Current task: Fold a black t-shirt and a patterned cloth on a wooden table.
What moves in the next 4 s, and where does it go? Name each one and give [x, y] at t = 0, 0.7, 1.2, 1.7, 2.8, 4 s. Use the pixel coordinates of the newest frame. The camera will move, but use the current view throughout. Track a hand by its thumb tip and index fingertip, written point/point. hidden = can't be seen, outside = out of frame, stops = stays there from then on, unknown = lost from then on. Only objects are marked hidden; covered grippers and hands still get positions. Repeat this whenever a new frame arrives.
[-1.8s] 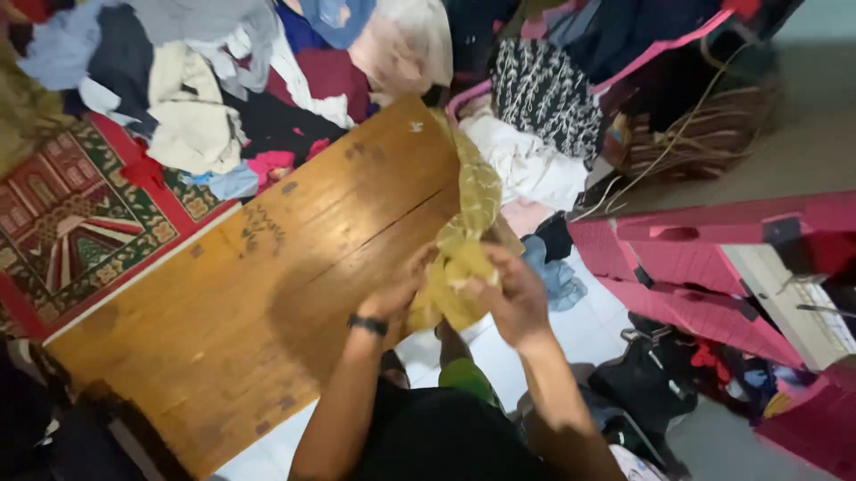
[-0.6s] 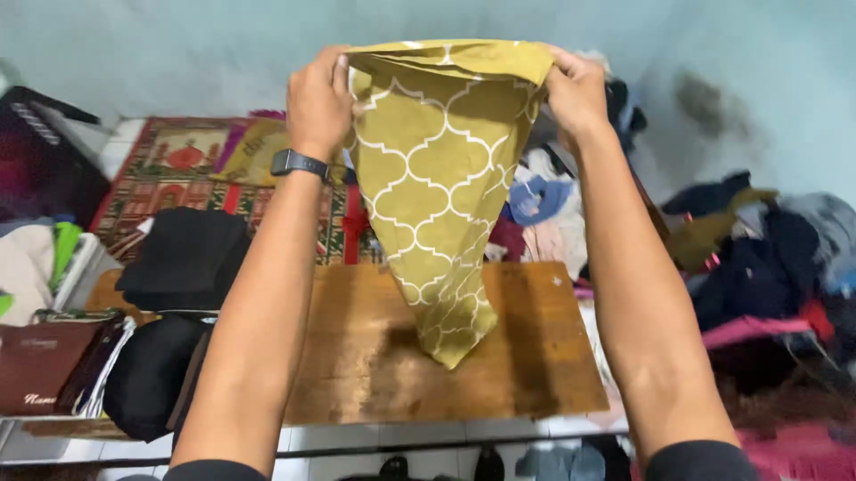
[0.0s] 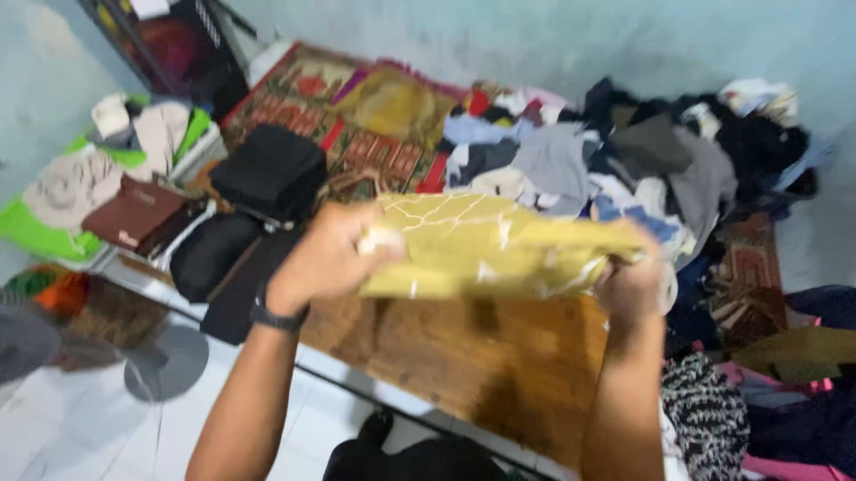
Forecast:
mustard yellow cloth with white lattice pattern: [488, 247] [464, 300] [461, 289] [469, 298] [522, 186] [494, 312]
left hand: [399, 248]/[384, 246] [433, 382]/[415, 389] [404, 339]/[399, 340] [416, 328]/[413, 329] [435, 116]/[439, 118] [423, 334]/[416, 334]
right hand: [597, 247]/[592, 245] [493, 397]/[500, 400] [514, 364]/[522, 372] [519, 348]/[520, 347] [655, 170]/[658, 168] [556, 375]/[577, 348]

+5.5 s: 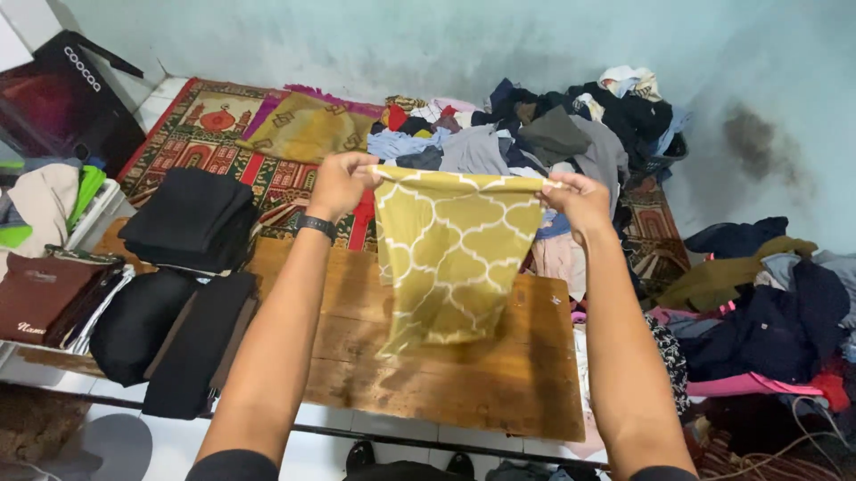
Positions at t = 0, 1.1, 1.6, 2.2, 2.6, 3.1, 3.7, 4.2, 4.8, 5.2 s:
mustard yellow cloth with white lattice pattern: [452, 251] [476, 252] [481, 202] [446, 301] [443, 344] [446, 321] [445, 331] [445, 310] [449, 290] [449, 306]
left hand: [377, 179]/[375, 163] [397, 169]/[394, 178] [418, 139]/[419, 141] [380, 369]/[381, 369] [380, 417]/[379, 418] [403, 290]/[394, 282] [394, 278]/[392, 277] [430, 293]/[420, 276] [417, 283]/[410, 260] [377, 382]/[387, 363]
right hand: [547, 188]/[550, 177] [586, 195]/[581, 197] [587, 184]/[588, 179] [514, 383]/[513, 379] [505, 441]/[510, 442] [502, 295]/[512, 289] [497, 286]/[498, 290] [470, 288]/[481, 272] [494, 298]/[502, 275] [499, 411]/[490, 379]

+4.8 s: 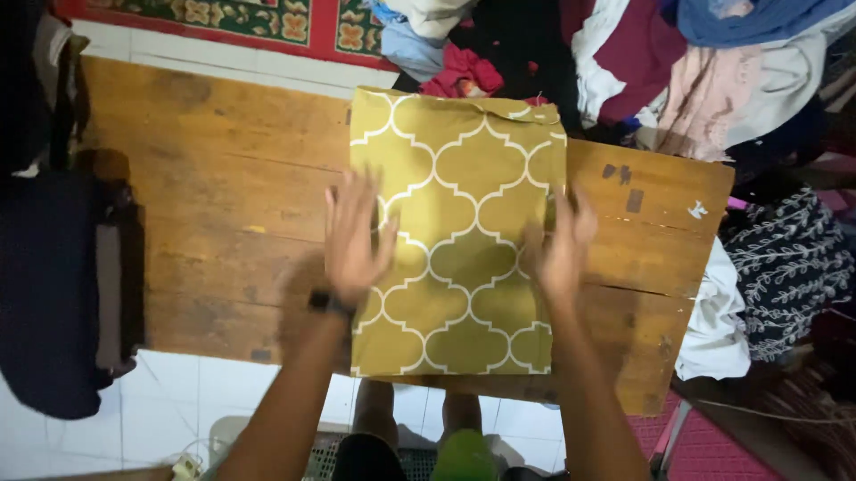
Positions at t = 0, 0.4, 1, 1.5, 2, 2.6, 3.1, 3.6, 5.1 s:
mustard yellow cloth with white lattice pattern: [455, 234] [454, 238] [449, 248] [466, 261] [444, 320] [441, 294] [454, 296] [453, 293] [461, 272]
left hand: [395, 228]/[373, 185] [361, 381]/[369, 359] [375, 398]/[361, 363] [378, 381]/[385, 365] [348, 449]/[349, 434] [344, 246]/[344, 246] [408, 286]/[404, 267] [406, 269]/[361, 215] [383, 358]/[370, 336]
right hand: [532, 229]/[553, 194] [531, 395]/[521, 358] [534, 383]/[526, 372] [556, 398]/[551, 390] [573, 403]/[563, 400] [537, 250]/[553, 225] [499, 270]/[517, 244] [504, 258]/[543, 220] [473, 301]/[479, 269]

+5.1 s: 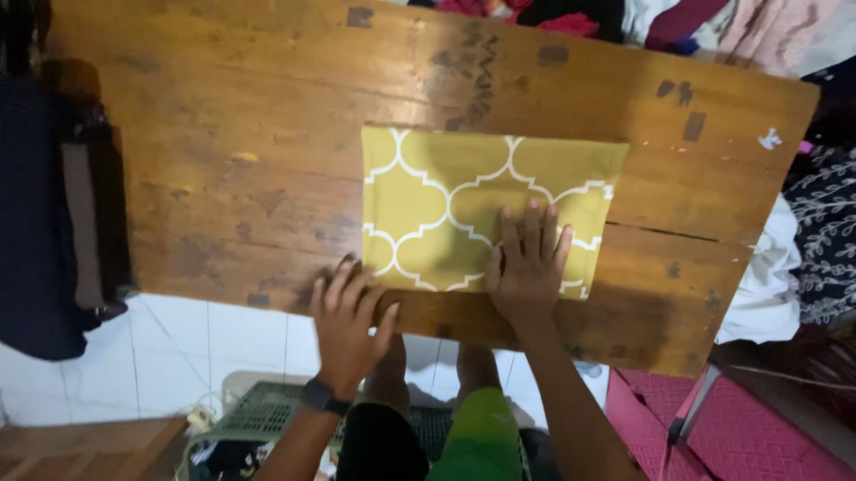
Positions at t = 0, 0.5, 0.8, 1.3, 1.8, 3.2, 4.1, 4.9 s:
mustard yellow cloth with white lattice pattern: [487, 214] [485, 205] [485, 208] [484, 209] [468, 198] [523, 196] [483, 266] [455, 230]
left hand: [392, 306]/[379, 280] [450, 309]/[440, 290] [452, 314]/[440, 291] [420, 287]/[404, 237] [431, 255]/[390, 168] [371, 266]/[366, 267] [380, 317]/[385, 309] [388, 256]/[380, 254]
right hand: [497, 249]/[507, 212] [498, 246]/[508, 205] [500, 245]/[509, 203] [500, 248]/[507, 212] [533, 181]/[563, 140] [647, 289]/[659, 276] [492, 367]/[476, 354] [523, 288]/[523, 279]

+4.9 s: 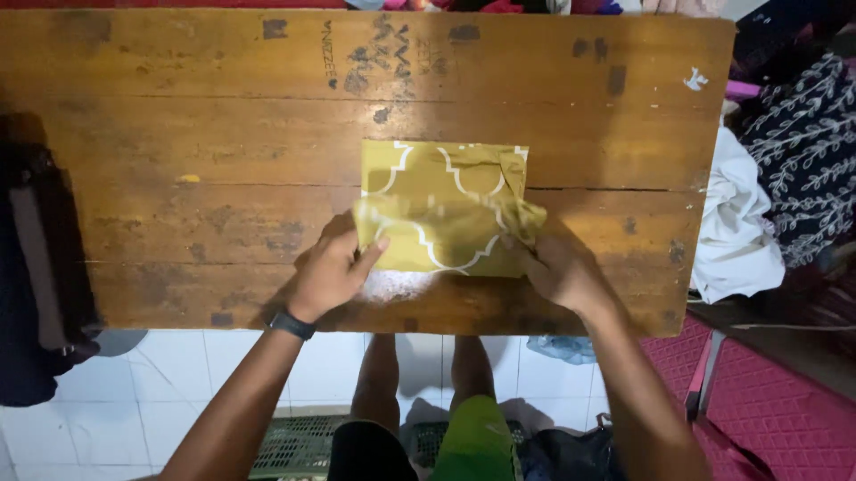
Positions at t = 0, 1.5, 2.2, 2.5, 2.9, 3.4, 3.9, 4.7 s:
mustard yellow cloth with white lattice pattern: [444, 210] [453, 227] [455, 229] [446, 235] [457, 232] [451, 220] stops
left hand: [383, 245]/[377, 247] [383, 226]/[361, 234] [433, 228]/[418, 179] [444, 244]/[430, 184] [456, 237]/[431, 173] [456, 219]/[425, 157] stops
right hand: [521, 254]/[520, 247] [529, 206]/[531, 216] [519, 221]/[534, 209] [441, 251]/[456, 202] [470, 232]/[492, 184] [521, 267]/[530, 261] [515, 270]/[534, 244] [505, 276]/[522, 257]

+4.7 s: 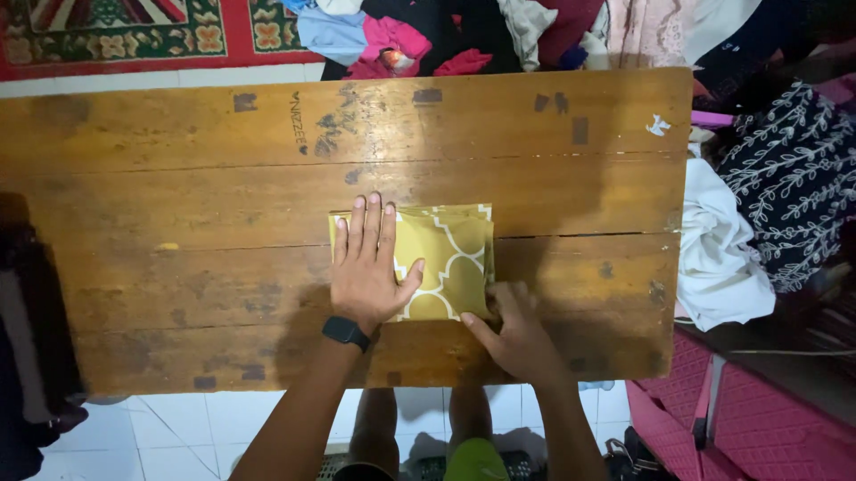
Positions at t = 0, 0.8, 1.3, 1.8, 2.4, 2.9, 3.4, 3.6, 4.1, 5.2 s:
mustard yellow cloth with white lattice pattern: [413, 263] [424, 263] [450, 243] [427, 286] [444, 295] [436, 278] [434, 272] [438, 275] [427, 282] [478, 381]
left hand: [418, 261]/[385, 205] [424, 258]/[392, 204] [385, 249]/[364, 235] [363, 358]/[345, 274] [378, 329]/[377, 322] [389, 289]/[371, 292] [440, 288]/[436, 242] [441, 281]/[432, 235] [430, 288]/[389, 235] [477, 422]/[458, 374]
right hand: [468, 319]/[486, 299] [445, 258]/[459, 211] [468, 264]/[456, 236] [457, 327]/[447, 303] [494, 331]/[484, 323] [485, 281]/[488, 287] [482, 267]/[488, 269] [479, 272]/[492, 272] [441, 273]/[454, 231] [514, 368]/[518, 335]

